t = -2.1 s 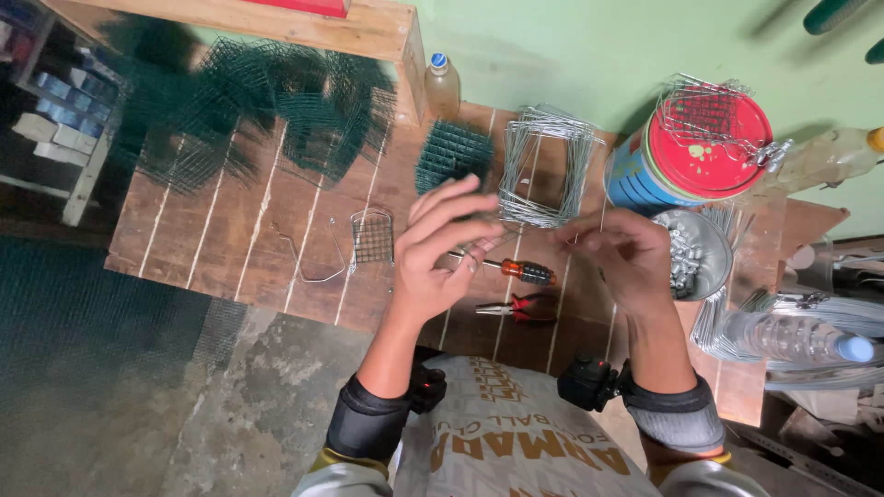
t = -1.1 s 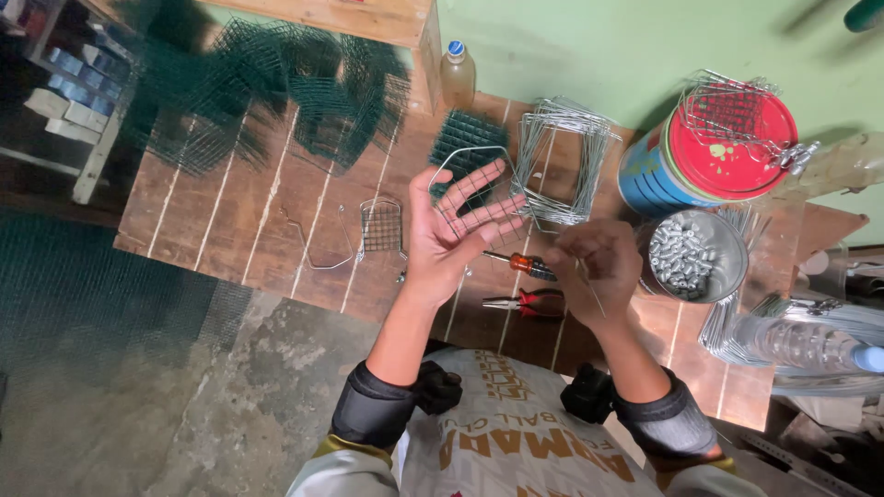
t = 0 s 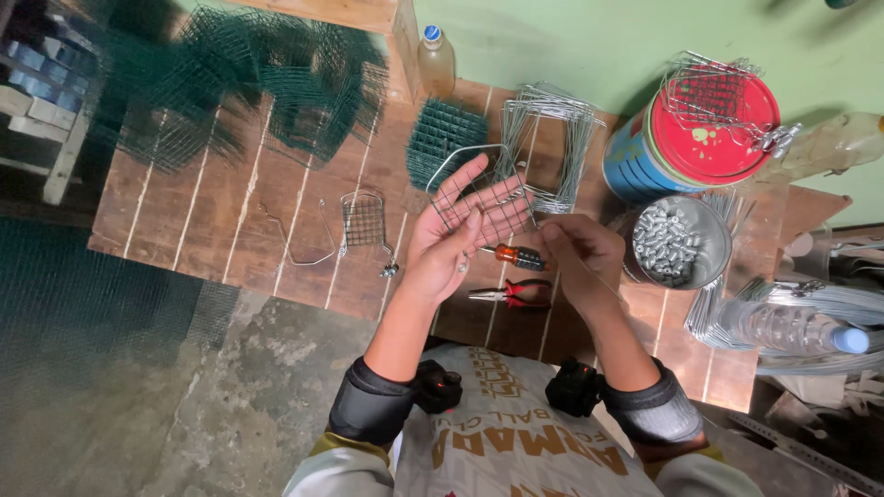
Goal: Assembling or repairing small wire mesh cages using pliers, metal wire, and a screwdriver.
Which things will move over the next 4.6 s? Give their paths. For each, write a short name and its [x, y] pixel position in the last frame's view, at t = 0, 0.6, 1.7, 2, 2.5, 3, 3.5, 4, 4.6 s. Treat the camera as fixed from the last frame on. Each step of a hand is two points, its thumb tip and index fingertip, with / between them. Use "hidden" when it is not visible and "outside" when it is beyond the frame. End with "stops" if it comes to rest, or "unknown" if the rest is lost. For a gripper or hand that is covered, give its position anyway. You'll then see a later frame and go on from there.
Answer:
wire mesh cage piece with bent wire frame: [481, 204] [474, 200] [402, 166] [403, 173] [436, 265] [560, 296] [581, 276] [576, 264] [577, 262]
left hand: [476, 213]/[484, 158] [451, 198]/[474, 153] [356, 154]/[380, 109] [355, 164]/[374, 126] [420, 192]/[438, 167] [583, 267]/[602, 238] [594, 232]/[608, 196] [584, 221]/[595, 184] [584, 217]/[594, 180]
right hand: [549, 228]/[543, 227] [552, 231]/[547, 216] [509, 223]/[505, 210] [507, 228]/[510, 218] [529, 243]/[531, 235] [608, 252]/[614, 236] [691, 272]/[683, 240] [683, 265]/[682, 258] [703, 237]/[705, 220]

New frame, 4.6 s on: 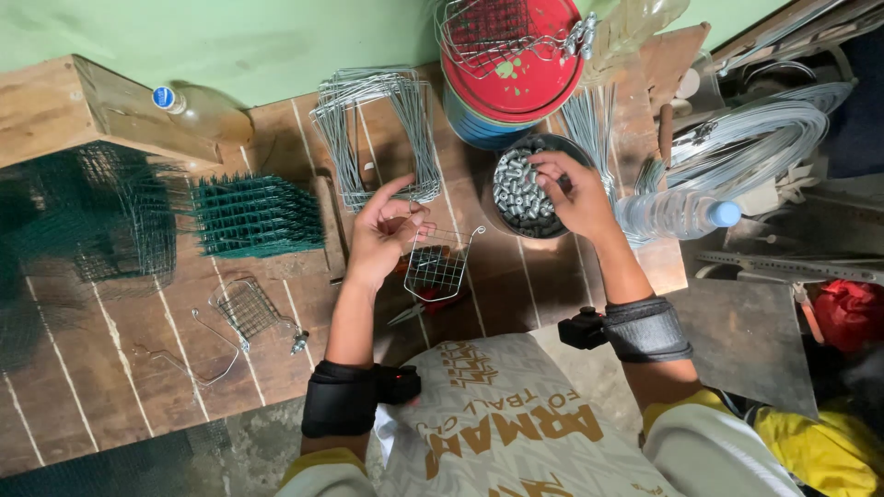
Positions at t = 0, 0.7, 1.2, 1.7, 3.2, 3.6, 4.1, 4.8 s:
wire mesh cage piece with bent wire frame: [438, 265] [446, 279] [430, 316] [392, 347] [369, 361] [314, 359] [284, 315] [228, 376]
small silver metal weight: [533, 167] [534, 199] [492, 231] [445, 252] hidden [336, 319] [316, 347] [289, 384]
left hand: [421, 219]/[411, 178] [441, 239]/[446, 189] [421, 268]/[412, 213] [381, 298]/[369, 242] [351, 320]/[328, 257] [352, 353]/[340, 304] [328, 329]/[366, 307] [258, 357]/[276, 337]
right hand: [538, 179]/[532, 162] [534, 209]/[541, 186] [496, 237]/[496, 222] [450, 258]/[448, 242] [378, 289]/[377, 282] [374, 276]/[367, 270] [343, 320]/[332, 318] [437, 268]/[411, 239]

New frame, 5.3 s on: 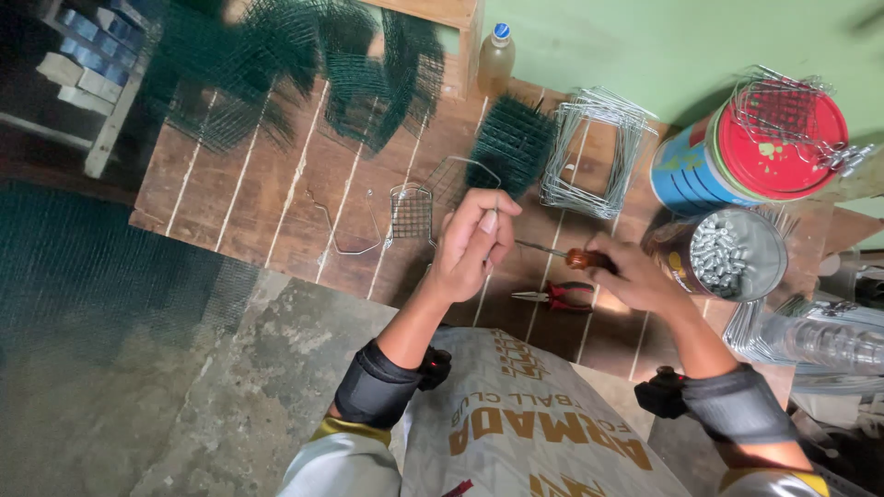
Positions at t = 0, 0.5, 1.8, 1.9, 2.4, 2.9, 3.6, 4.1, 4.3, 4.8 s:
wire mesh cage piece with bent wire frame: [461, 191] [466, 147] [463, 118] [472, 118] [489, 127] [497, 136] [501, 131] [498, 128] [500, 127] [460, 122]
screwdriver with orange and black handle: [575, 257] [672, 262] [670, 263] [667, 274] [665, 287] [663, 295] [660, 297] [659, 305] [667, 308] [643, 287]
left hand: [491, 214]/[511, 210] [536, 243]/[556, 228] [527, 232]/[539, 217] [526, 236]/[539, 218] [520, 234]/[539, 235] [530, 242]/[541, 248] [535, 242]/[543, 242] [531, 244]/[539, 254] [535, 251]/[538, 255] [512, 225]/[518, 230]
right hand: [593, 275]/[584, 257] [672, 287]/[694, 247] [677, 293]/[702, 248] [690, 305]/[699, 254] [693, 325]/[676, 286] [695, 330]/[681, 296] [683, 324]/[663, 282] [683, 334]/[671, 303] [693, 336]/[667, 299] [659, 313]/[654, 282]

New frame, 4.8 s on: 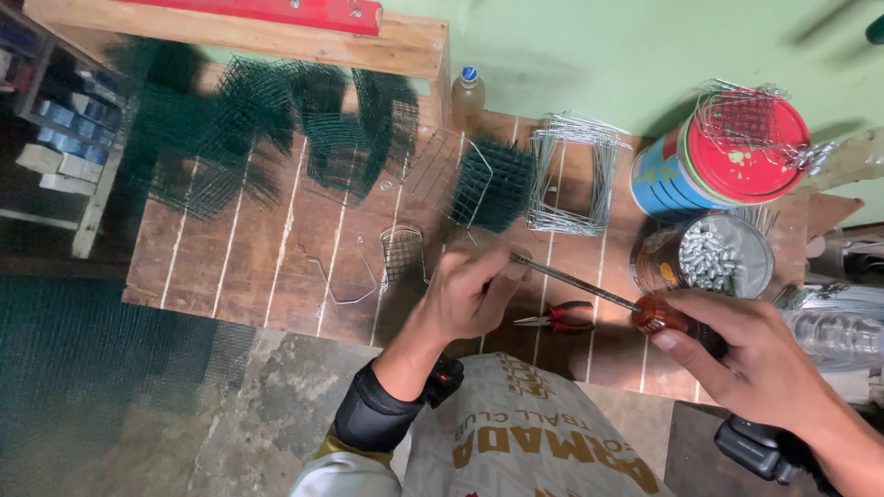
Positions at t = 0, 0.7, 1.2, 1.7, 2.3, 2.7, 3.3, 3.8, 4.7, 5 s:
wire mesh cage piece with bent wire frame: [447, 175] [428, 201] [425, 203] [431, 213] [431, 217] [439, 213] [430, 214] [427, 217] [449, 220] [443, 220]
left hand: [509, 267]/[515, 272] [526, 257]/[522, 254] [531, 262]/[514, 271] [523, 256]/[525, 258] [529, 251]/[527, 251] [536, 250]/[531, 250] [530, 247]/[531, 229] [526, 248]/[530, 242] [530, 250]/[526, 261] [529, 254]/[527, 263]
right hand: [661, 336]/[653, 305] [663, 353]/[667, 297] [664, 350]/[657, 299] [643, 323]/[654, 279] [648, 324]/[661, 291] [653, 352]/[658, 291] [645, 330]/[660, 275] [656, 334]/[660, 281] [655, 349]/[664, 304] [652, 336]/[660, 299]

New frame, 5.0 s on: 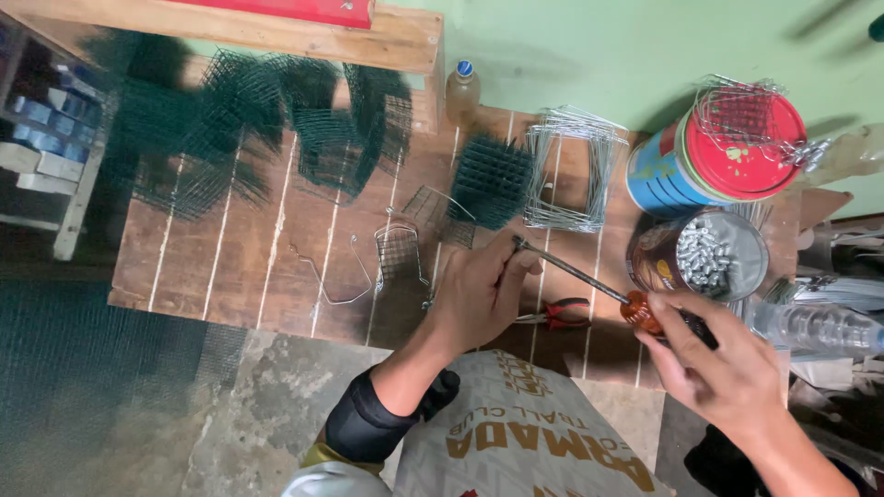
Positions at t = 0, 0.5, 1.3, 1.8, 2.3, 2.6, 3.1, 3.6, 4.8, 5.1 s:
wire mesh cage piece with bent wire frame: [441, 218] [432, 213] [436, 220] [442, 225] [439, 227] [446, 227] [440, 233] [446, 237] stops
screwdriver with orange and black handle: [631, 305] [628, 299] [617, 306] [622, 315] [634, 295] [629, 311] [637, 306] [622, 310] [616, 329] [604, 323]
left hand: [529, 253]/[526, 262] [530, 247]/[527, 226] [528, 251]/[523, 229] [530, 266]/[533, 250] [544, 265]/[543, 230] [533, 275]/[539, 253] [543, 275]/[542, 226] [531, 266]/[528, 221] [533, 270]/[525, 211] [522, 262]/[515, 201]
right hand: [651, 333]/[659, 297] [647, 334]/[651, 286] [635, 344]/[631, 288] [651, 346]/[645, 295] [653, 307]/[658, 285] [660, 345]/[648, 301] [648, 313]/[667, 290] [634, 343]/[639, 298] [643, 365]/[622, 314] [614, 348]/[621, 313]

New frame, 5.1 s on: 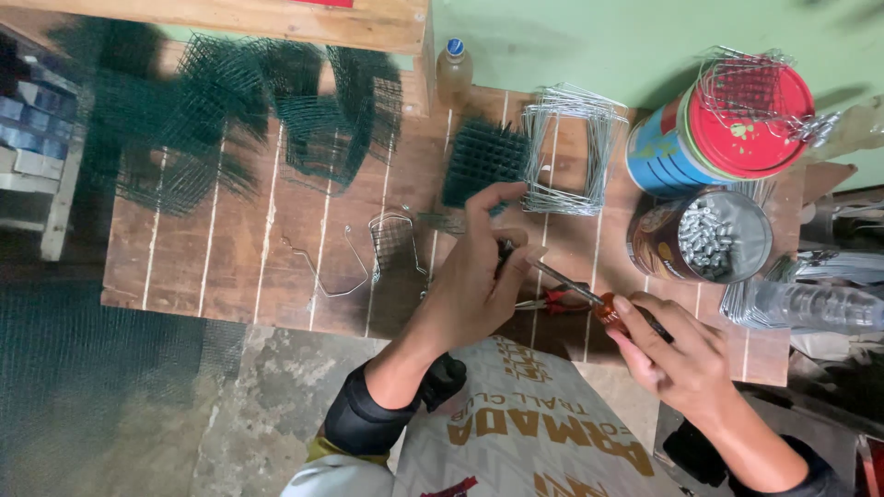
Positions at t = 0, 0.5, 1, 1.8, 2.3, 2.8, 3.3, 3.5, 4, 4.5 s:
wire mesh cage piece with bent wire frame: [445, 222] [445, 220] [448, 227] [449, 236] [460, 231] [463, 195] [439, 221] [444, 224] [425, 220] [421, 241]
small silver metal weight: hidden hidden hidden hidden hidden [545, 236] [524, 225] [528, 230] [504, 235] [408, 200]
screwdriver with orange and black handle: [605, 308] [602, 312] [608, 305] [609, 296] [613, 289] [624, 288] [596, 290] [586, 305] [562, 313] [564, 252]
left hand: [522, 251]/[513, 188] [534, 251]/[519, 191] [550, 258]/[536, 197] [548, 254]/[535, 190] [546, 250]/[538, 193] [550, 252]/[548, 209] [529, 240]/[512, 209] [530, 241]/[532, 196] [513, 241]/[513, 207] [404, 205]/[407, 193]
right hand: [615, 333]/[623, 298] [629, 350]/[622, 307] [623, 338]/[633, 292] [629, 328]/[638, 283] [633, 309]/[644, 279] [645, 321]/[656, 281] [623, 338]/[624, 292] [603, 358]/[606, 306] [568, 364]/[564, 310] [574, 277]/[573, 248]

